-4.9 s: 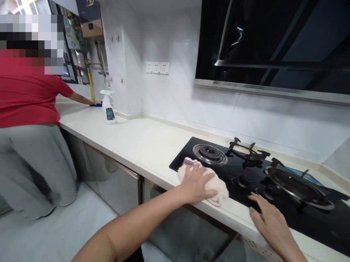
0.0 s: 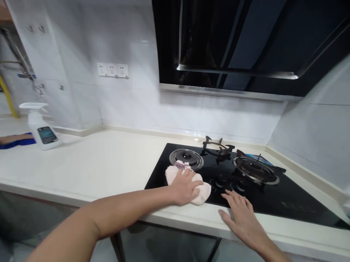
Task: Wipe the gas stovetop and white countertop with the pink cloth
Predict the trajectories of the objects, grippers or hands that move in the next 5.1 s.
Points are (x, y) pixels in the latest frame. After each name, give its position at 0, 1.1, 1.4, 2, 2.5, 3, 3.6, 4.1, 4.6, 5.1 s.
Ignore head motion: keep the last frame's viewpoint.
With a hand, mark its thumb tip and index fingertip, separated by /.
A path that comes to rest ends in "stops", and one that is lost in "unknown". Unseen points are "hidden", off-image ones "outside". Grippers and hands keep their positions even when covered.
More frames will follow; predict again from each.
pink cloth: (188, 183) (222, 165) (220, 168) (208, 161) (199, 176) (182, 199) (176, 209) (182, 195) (263, 217) (256, 190)
left hand: (199, 190)/(202, 183) (234, 174)/(235, 169) (227, 178)/(232, 177) (217, 167)/(216, 161) (206, 184)/(208, 177) (184, 212)/(192, 204) (167, 197)/(169, 174) (149, 182)/(150, 177) (151, 184)/(150, 177) (152, 184)/(151, 177)
right hand: (221, 210)/(222, 197) (223, 209)/(220, 195) (224, 207)/(221, 195) (225, 206)/(222, 195) (225, 205)/(222, 195) (224, 206)/(221, 195) (168, 208)/(168, 188) (172, 190)/(173, 180) (253, 203)/(248, 195) (249, 177)/(245, 174)

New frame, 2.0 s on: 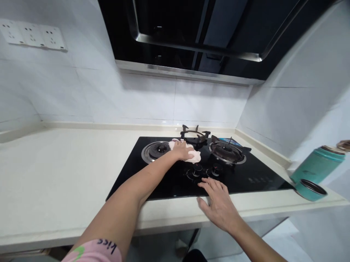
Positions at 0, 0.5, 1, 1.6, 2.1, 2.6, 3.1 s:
pink cloth: (185, 152) (175, 171) (155, 204) (146, 220) (156, 197) (235, 198) (229, 173)
left hand: (194, 157)/(193, 151) (182, 179)/(185, 169) (158, 219)/(168, 206) (133, 210)/(133, 180) (114, 192)/(117, 183) (116, 194)/(117, 184) (117, 193)/(117, 184)
right hand: (202, 197)/(198, 186) (202, 196)/(199, 186) (201, 197)/(198, 186) (137, 221)/(137, 196) (143, 196)/(144, 183) (227, 188)/(222, 180) (223, 163)/(219, 159)

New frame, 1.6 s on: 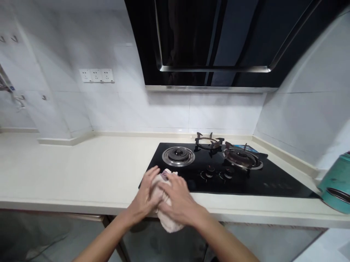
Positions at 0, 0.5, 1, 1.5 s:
pink cloth: (168, 202) (175, 189) (248, 199) (243, 176)
left hand: (159, 192)/(159, 170) (144, 182)/(145, 177) stops
right hand: (161, 202)/(161, 184) (165, 186)/(165, 177) (239, 188)/(235, 181) (236, 166)/(233, 163)

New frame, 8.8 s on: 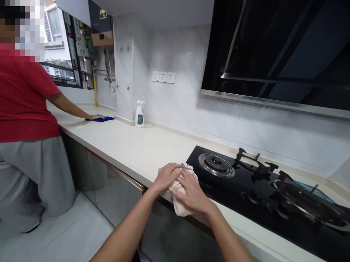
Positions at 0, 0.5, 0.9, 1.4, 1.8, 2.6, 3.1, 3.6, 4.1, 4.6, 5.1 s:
pink cloth: (182, 189) (185, 190) (185, 189) (194, 195) (213, 210) (144, 171) (210, 212) (171, 190) (150, 179) (153, 181) (147, 178)
left hand: (180, 170)/(182, 168) (179, 173)/(180, 167) (190, 194)/(190, 182) (203, 208)/(199, 195) (224, 241)/(214, 208) (144, 174)/(143, 169) (217, 234)/(210, 213) (170, 200)/(169, 185) (139, 171)/(142, 163) (131, 164)/(136, 164) (130, 168)/(136, 166)
right hand: (174, 192)/(173, 177) (227, 212)/(226, 202) (226, 213)/(225, 201) (229, 217)/(225, 204) (232, 219)/(227, 205) (232, 226)/(223, 210) (233, 220)/(227, 206) (229, 219)/(227, 203) (228, 218)/(226, 202) (196, 198)/(193, 188) (138, 181)/(136, 164)

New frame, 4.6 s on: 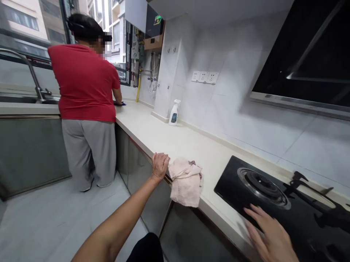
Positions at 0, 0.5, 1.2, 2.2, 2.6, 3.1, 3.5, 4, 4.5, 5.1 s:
pink cloth: (185, 181) (178, 176) (211, 210) outside outside hidden hidden outside hidden hidden
left hand: (167, 159)/(170, 160) (165, 162)/(170, 161) (165, 158)/(168, 157) (259, 219)/(258, 214) (259, 223)/(254, 209) (259, 221)/(253, 208) (259, 224)/(254, 210) (262, 222)/(253, 208) (260, 221)/(252, 207) (254, 219)/(250, 207)
right hand: (240, 219)/(234, 205) (172, 178)/(172, 161) (216, 227)/(216, 202) outside outside unknown

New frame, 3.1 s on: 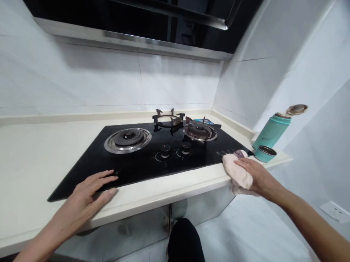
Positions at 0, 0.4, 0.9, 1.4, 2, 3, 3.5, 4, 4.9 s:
pink cloth: (238, 172) (234, 172) (197, 182) (238, 174) (255, 184) (248, 169) (233, 170) (144, 198) (235, 172)
left hand: (114, 192)/(117, 180) (118, 193)/(120, 179) (117, 190)/(118, 178) (117, 190)/(118, 178) (117, 190)/(119, 178) (118, 193)/(120, 178) (117, 194)/(120, 179) (103, 190)/(119, 180) (108, 193)/(119, 183)
right hand: (236, 181)/(233, 163) (231, 184)/(227, 164) (202, 197)/(193, 174) (245, 183)/(239, 168) (254, 178)/(268, 172) (245, 165)/(249, 154) (223, 165)/(226, 162) (133, 202)/(134, 189) (230, 178)/(226, 170)

